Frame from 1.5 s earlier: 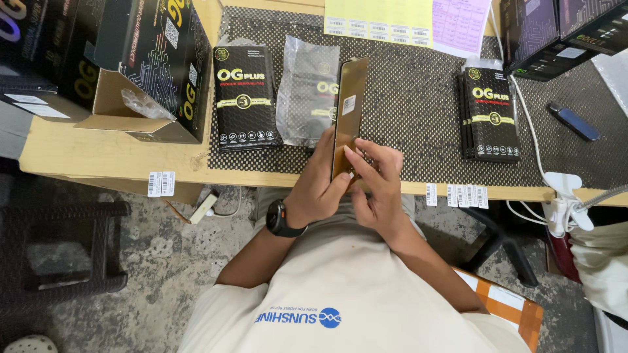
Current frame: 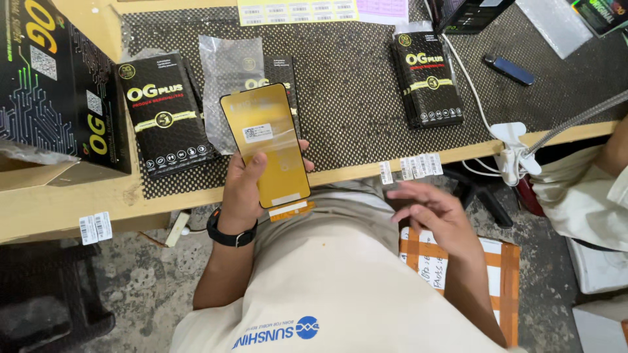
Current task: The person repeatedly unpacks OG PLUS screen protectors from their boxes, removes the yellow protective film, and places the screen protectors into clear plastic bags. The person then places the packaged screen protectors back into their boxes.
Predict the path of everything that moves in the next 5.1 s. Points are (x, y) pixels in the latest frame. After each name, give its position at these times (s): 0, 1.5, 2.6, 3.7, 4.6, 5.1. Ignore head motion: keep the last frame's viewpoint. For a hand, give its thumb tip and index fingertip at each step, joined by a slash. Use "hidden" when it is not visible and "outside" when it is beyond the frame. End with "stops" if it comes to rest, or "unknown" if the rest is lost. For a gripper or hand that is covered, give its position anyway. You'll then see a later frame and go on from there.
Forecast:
phone screen with yellow back: (266, 147) (264, 136) (330, 138) (413, 135) (451, 112) (407, 80)
clear plastic bag: (232, 83) (232, 83) (232, 83) (301, 140) (321, 203) (323, 198)
small white barcode sticker: (386, 173) (265, 147) hidden hidden hidden hidden
left hand: (264, 158)/(290, 144) (245, 149)/(270, 129) (345, 189)/(307, 115) (293, 160)/(275, 111) (321, 190)/(328, 157) (350, 184)/(345, 143)
right hand: (415, 213)/(401, 186) (259, 159)/(293, 149) (328, 200)/(334, 184) (387, 177)/(404, 154) (421, 171)/(433, 137) (384, 142)/(380, 122)

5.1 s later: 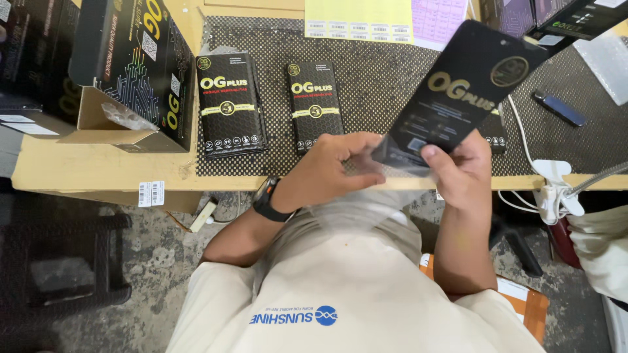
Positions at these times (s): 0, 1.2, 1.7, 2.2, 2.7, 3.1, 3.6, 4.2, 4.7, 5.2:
phone screen with yellow back: (459, 98) (395, 173) (390, 193) (393, 199) (427, 190) (470, 178) (471, 195) (449, 185) hidden hidden
clear plastic bag: (363, 194) (393, 169) (388, 192) (399, 196) (429, 189) (473, 176) (476, 194) (458, 186) (449, 206) (484, 140)
black OG PLUS box: (315, 105) (315, 105) (315, 105) (315, 105) (315, 105) (327, 138) (337, 154) (358, 165) (384, 184) (438, 166)
left hand: (390, 186)/(391, 147) (407, 160)/(425, 112) (345, 170)/(353, 163) (358, 184)/(359, 177) (373, 175)/(384, 155) (349, 171)/(335, 157) (349, 178)/(369, 142) (370, 194)/(407, 148) (392, 207)/(434, 182) (427, 169)/(437, 121)
right hand: (427, 153)/(426, 134) (429, 167)/(425, 150) (440, 192)/(441, 170) (435, 186)/(443, 187) (473, 189)/(465, 180) (520, 189)/(523, 180) (520, 193)/(521, 187) (467, 180)/(470, 172) (430, 218)/(424, 173) (405, 203)/(405, 179)

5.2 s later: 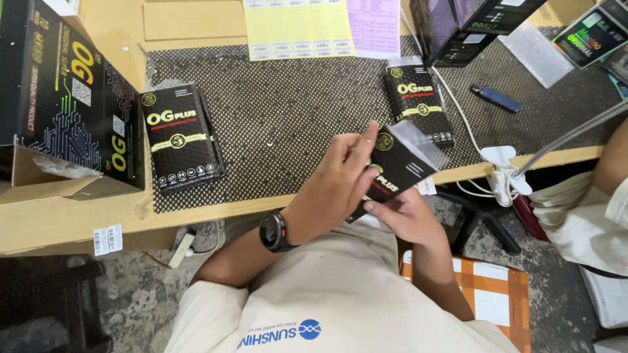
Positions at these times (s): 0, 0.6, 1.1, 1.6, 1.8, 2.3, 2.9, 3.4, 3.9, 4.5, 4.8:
black OG PLUS box: (388, 172) (436, 105) (420, 98) (413, 96) (411, 96) (408, 98) (417, 97) (401, 107) stops
black OG PLUS box: (180, 135) (180, 135) (180, 135) (180, 135) (180, 134) (185, 141) (201, 146) (234, 150) (326, 193) (325, 174) (270, 131)
phone screen with yellow back: hidden hidden hidden hidden hidden hidden hidden hidden hidden (454, 161) (504, 162)
clear plastic bag: hidden hidden hidden hidden hidden hidden (207, 91) (265, 101) (393, 180) (460, 158) (507, 159)
left hand: (378, 176)/(378, 130) (297, 179)/(294, 179) (295, 179)/(294, 178) (255, 197)/(252, 181) (223, 205)/(208, 175) (221, 201)/(208, 180) (213, 199)/(205, 188) (231, 200)/(219, 207) (294, 222)/(289, 187) (310, 212)/(294, 160) (312, 184)/(285, 150)
right hand: (370, 209)/(366, 186) (448, 119)/(461, 82) (398, 132)/(433, 100) (402, 134)/(424, 101) (404, 131)/(425, 100) (402, 131)/(424, 99) (403, 137)/(427, 103) (394, 183)/(388, 164) (401, 190)/(360, 215) (509, 177)/(478, 156) (567, 189)/(562, 156)

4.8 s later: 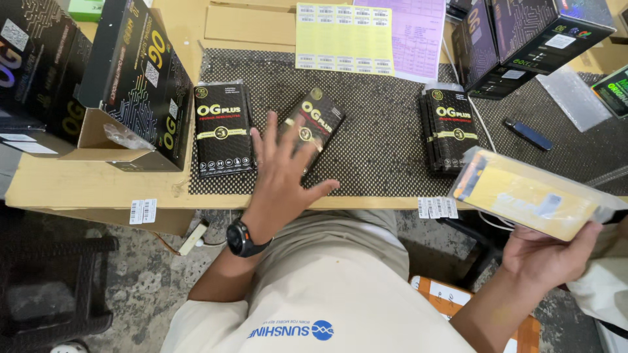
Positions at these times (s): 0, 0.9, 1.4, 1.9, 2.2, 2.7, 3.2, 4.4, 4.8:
phone screen with yellow back: (532, 196) (427, 180) (410, 171) (415, 160) (406, 160) (419, 193) (511, 204) (428, 158) (372, 108)
clear plastic bag: (535, 194) (428, 176) (412, 166) (418, 156) (401, 161) (395, 192) (400, 188) (286, 134) (286, 134)
left hand: (341, 188)/(320, 153) (376, 234)/(380, 184) (330, 175)/(349, 177) (351, 206)/(354, 187) (368, 213)/(368, 205) (356, 216)/(355, 208) (343, 194)/(325, 185) (387, 222)/(412, 183) (365, 217)/(365, 159)
right hand: (596, 232)/(593, 199) (500, 162)/(484, 157) (441, 151)/(449, 148) (446, 142)/(456, 142) (423, 154)/(431, 151) (457, 193)/(431, 206) (551, 223)/(560, 193) (489, 157)/(452, 146) (410, 230)/(386, 199)

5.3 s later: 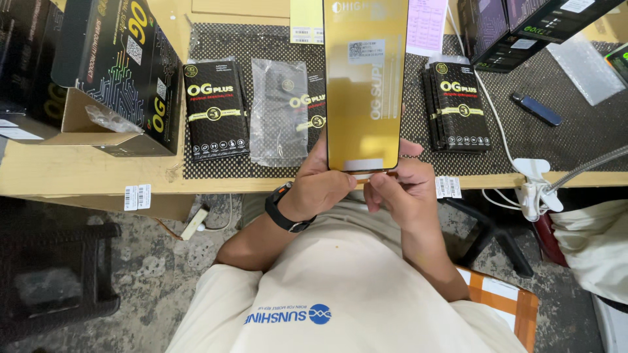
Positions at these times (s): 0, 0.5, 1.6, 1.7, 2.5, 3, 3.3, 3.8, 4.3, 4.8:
phone screen with yellow back: (364, 83) (363, 82) (357, 81) (357, 81) (363, 89) (363, 91) (360, 89) (363, 90) (362, 87) (405, 104)
left hand: (365, 194)/(370, 129) (360, 192)/(375, 127) (346, 191)/(354, 126) (350, 187)/(362, 127) (383, 173)/(380, 139) (375, 176)/(375, 140) (362, 162)/(361, 128) (371, 153)/(370, 121) (366, 163)/(368, 132) (377, 163)/(375, 115)
right hand: (373, 182)/(370, 189) (392, 177)/(380, 187) (379, 186)/(391, 178) (383, 188)/(394, 180) (400, 176)/(421, 166) (394, 182)/(427, 173) (384, 178)/(423, 153) (393, 169)/(422, 148) (376, 173)/(421, 141) (371, 167)/(387, 122)

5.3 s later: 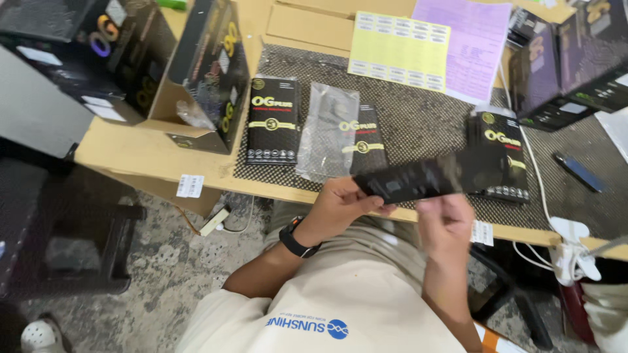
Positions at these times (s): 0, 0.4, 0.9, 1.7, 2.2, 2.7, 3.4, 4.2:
phone screen with yellow back: (432, 176) (411, 190) (414, 188) (388, 145) (392, 161) (393, 162) (390, 169) (396, 170)
clear OG PLUS protective film: (432, 176) (411, 190) (414, 188) (361, 230) (392, 223) (385, 214) stops
left hand: (386, 208)/(389, 197) (363, 221)/(370, 216) (370, 230)/(374, 221) (356, 210)/(355, 195) (343, 203)/(348, 182) (349, 189)/(354, 168) (343, 187)/(351, 164) (345, 185)/(354, 161)
right hand: (424, 208)/(435, 188) (476, 202)/(483, 195) (482, 186)/(486, 185) (379, 275)/(379, 276) (458, 239)/(457, 233) (446, 235)/(445, 231) (437, 237)/(437, 234) (442, 239)/(444, 235)

